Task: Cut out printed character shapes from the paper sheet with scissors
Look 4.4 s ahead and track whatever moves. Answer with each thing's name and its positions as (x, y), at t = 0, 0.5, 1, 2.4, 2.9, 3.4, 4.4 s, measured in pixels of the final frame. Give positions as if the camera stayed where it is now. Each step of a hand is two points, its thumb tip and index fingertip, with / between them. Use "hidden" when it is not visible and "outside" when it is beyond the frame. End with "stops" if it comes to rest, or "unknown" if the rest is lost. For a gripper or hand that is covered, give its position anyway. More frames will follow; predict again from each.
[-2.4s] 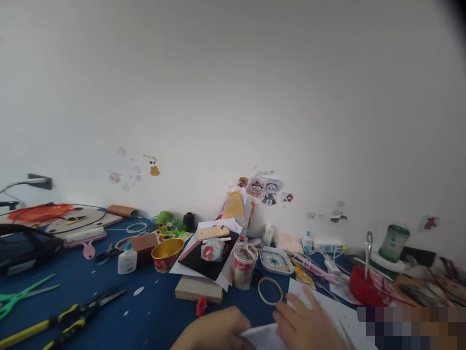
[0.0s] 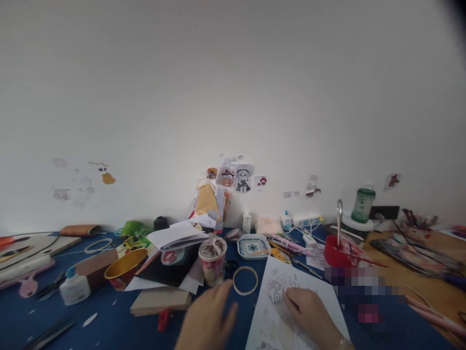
paper sheet with printed characters: (291, 316) (282, 316) (243, 292) (236, 313) (253, 287) (254, 249) (222, 237)
left hand: (227, 305)/(227, 280) (246, 329)/(256, 300) (221, 292)/(228, 270) (202, 311)/(229, 278) (232, 335)/(228, 269) (217, 283)/(223, 266) (203, 265)/(203, 262)
right hand: (286, 293)/(289, 307) (302, 277)/(306, 294) (293, 292)/(293, 302) unknown

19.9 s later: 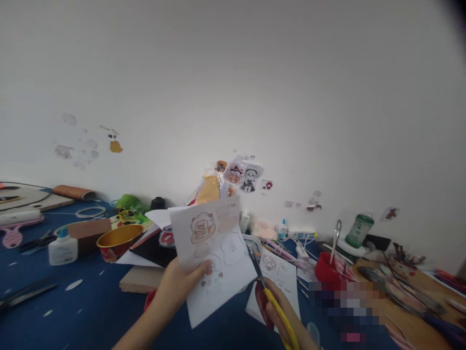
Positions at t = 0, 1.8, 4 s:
paper sheet with printed characters: (213, 255) (235, 281) (211, 236)
scissors with yellow and red handles: (267, 292) (275, 284) (263, 304)
left hand: (207, 259)/(206, 255) (227, 287)/(231, 282) (217, 265)/(220, 283)
right hand: (263, 296)/(259, 277) (262, 290)/(265, 270) (266, 316)/(246, 299)

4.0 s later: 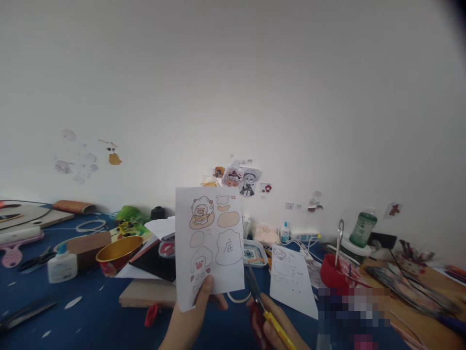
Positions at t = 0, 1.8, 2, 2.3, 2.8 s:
paper sheet with printed characters: (210, 243) (227, 262) (227, 262) (230, 263) (231, 263)
scissors with yellow and red handles: (265, 311) hidden (268, 303) stops
left hand: (217, 273)/(221, 291) (237, 296)/(245, 329) (238, 295)/(244, 327) (238, 296)/(246, 332) (237, 295)/(246, 321)

